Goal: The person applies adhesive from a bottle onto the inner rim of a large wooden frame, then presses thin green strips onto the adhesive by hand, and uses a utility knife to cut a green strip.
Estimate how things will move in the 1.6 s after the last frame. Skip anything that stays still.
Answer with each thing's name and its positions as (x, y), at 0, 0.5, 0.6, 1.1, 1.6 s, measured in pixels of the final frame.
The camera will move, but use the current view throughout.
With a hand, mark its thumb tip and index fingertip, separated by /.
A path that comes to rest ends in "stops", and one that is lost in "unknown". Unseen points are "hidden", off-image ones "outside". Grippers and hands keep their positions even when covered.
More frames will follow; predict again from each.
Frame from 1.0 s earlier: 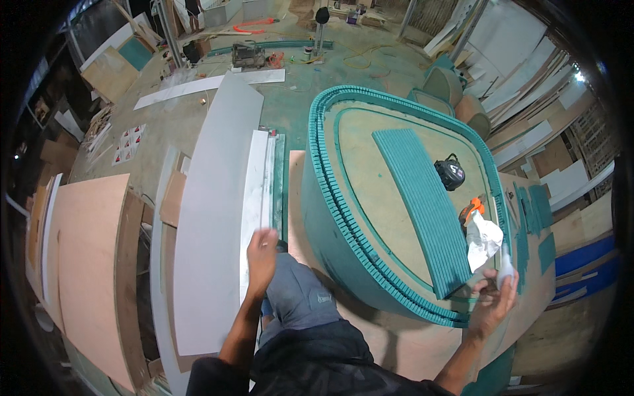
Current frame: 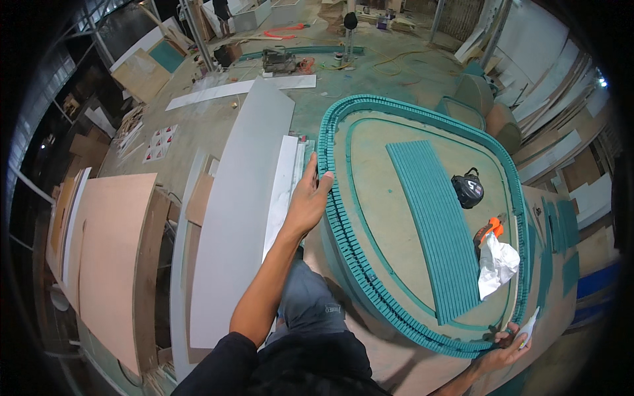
left hand: (331, 173)/(314, 155) (327, 187)/(316, 169) (331, 196)/(317, 176) (325, 172)/(319, 159) (320, 166)/(319, 157)

